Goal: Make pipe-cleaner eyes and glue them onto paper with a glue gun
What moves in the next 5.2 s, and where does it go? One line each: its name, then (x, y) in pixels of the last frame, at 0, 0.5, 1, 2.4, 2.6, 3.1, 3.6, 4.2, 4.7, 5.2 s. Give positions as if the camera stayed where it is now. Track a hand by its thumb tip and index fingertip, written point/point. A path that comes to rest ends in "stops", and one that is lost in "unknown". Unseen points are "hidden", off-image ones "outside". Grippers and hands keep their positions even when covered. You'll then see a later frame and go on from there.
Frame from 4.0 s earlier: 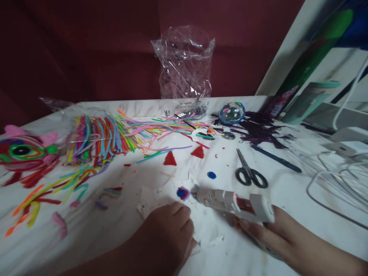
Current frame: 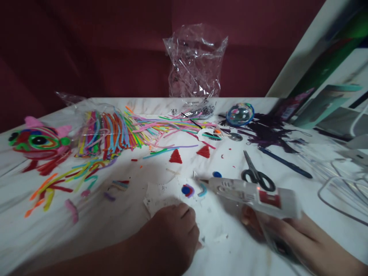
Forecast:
white hot glue gun: (258, 198) (245, 205) (297, 168) (229, 166) stops
short light blue pipe cleaner: (204, 190) (204, 190) (204, 190) (194, 192) stops
right hand: (261, 214)/(255, 227) (246, 219)/(239, 226) (282, 181)/(263, 187) (201, 190)/(197, 196) (201, 190)/(195, 194) (199, 190)/(192, 192) (200, 190)/(191, 192) (201, 188)/(197, 196) (200, 193)/(194, 192) (200, 190)/(194, 188)

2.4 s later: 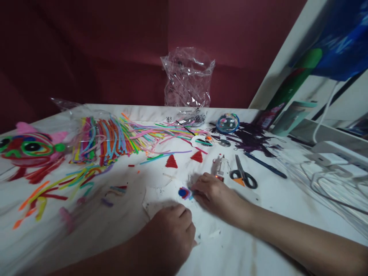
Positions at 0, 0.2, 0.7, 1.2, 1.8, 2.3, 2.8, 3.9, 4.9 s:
white hot glue gun: (219, 169) (219, 169) (219, 169) (219, 169) (219, 169) (219, 169) (219, 169) (219, 169) (236, 159)
left hand: (194, 241)/(188, 237) (195, 241)/(189, 236) (196, 238)/(189, 235) (196, 239)/(188, 236) (195, 239)/(190, 235) (196, 240)/(189, 234) (195, 240)/(189, 234) (197, 233)/(191, 238) (203, 240)/(194, 246)
right hand: (196, 192)/(193, 198) (196, 192)/(191, 196) (194, 193)/(188, 194) (195, 193)/(187, 195) (196, 191)/(192, 198) (195, 196)/(190, 194) (195, 192)/(190, 191) (241, 195)/(239, 184) (244, 168)/(238, 165)

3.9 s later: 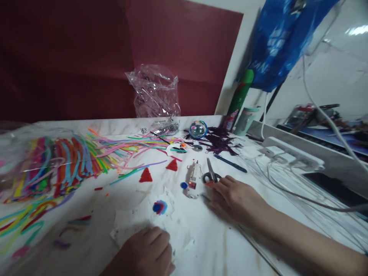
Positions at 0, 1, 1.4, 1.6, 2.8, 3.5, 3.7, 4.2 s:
white hot glue gun: (194, 179) (205, 164) stops
short cream pipe cleaner: (142, 192) (142, 192) (140, 192) (138, 192) (149, 192) (148, 194) (149, 194) (150, 197)
left hand: (172, 252)/(167, 260) (176, 260)/(167, 271) (126, 182)/(128, 188) (123, 180)/(125, 183) (147, 201)/(147, 210) (143, 202)/(143, 209) (147, 202)/(145, 212) (143, 201)/(142, 209)
right hand: (212, 199)/(210, 188) (211, 172)/(207, 170) (156, 194)/(153, 202) (142, 196)/(145, 198) (144, 198)/(146, 200) (145, 194)/(150, 201) (143, 198)/(150, 203) (148, 200)/(156, 208)

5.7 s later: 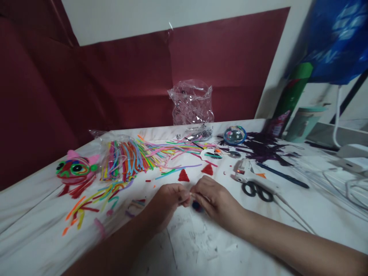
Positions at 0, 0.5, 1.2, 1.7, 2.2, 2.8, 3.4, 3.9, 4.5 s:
short cream pipe cleaner: (190, 193) (189, 189) (188, 188) (189, 188) (190, 187) (189, 185) (190, 186) stops
left hand: (190, 192)/(187, 202) (186, 184)/(187, 198) (189, 184)/(187, 197) (188, 186)/(186, 199) (185, 187)/(187, 197) (184, 186)/(183, 193) (185, 185)/(183, 195) (193, 197)/(191, 205) (194, 200)/(191, 208)
right hand: (194, 192)/(192, 202) (192, 191)/(194, 203) (189, 188)/(193, 197) (190, 186)/(193, 196) (191, 186)/(195, 193) (190, 187)/(197, 194) (192, 182)/(196, 193) (191, 185)/(194, 192) (191, 190)/(194, 198)

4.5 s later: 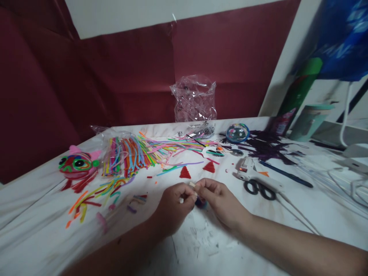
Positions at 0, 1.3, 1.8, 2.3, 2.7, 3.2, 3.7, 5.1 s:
short cream pipe cleaner: (192, 185) (191, 186) (192, 185) (191, 186) (192, 188) (191, 185) (192, 186) (209, 196)
left hand: (195, 196)/(192, 203) (191, 186)/(186, 196) (191, 184)/(190, 193) (190, 185)/(188, 194) (192, 190)/(188, 198) (195, 193)/(193, 202) (197, 197)/(192, 205) (194, 210)/(199, 207)
right hand: (193, 186)/(196, 194) (191, 186)/(195, 196) (192, 185)/(196, 194) (193, 186)/(199, 196) (194, 191)/(196, 197) (194, 181)/(196, 190) (193, 185)/(196, 195) (214, 200)/(206, 195)

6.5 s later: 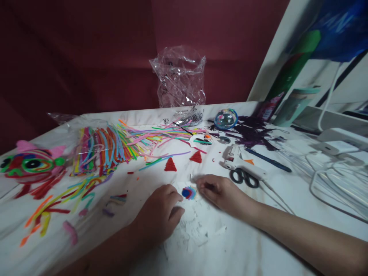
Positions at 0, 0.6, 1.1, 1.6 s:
short cream pipe cleaner: (194, 185) (194, 185) (199, 190) (205, 190)
right hand: (201, 187)/(196, 191) (203, 193)/(192, 191) (208, 192)/(201, 196) (239, 158)/(230, 157)

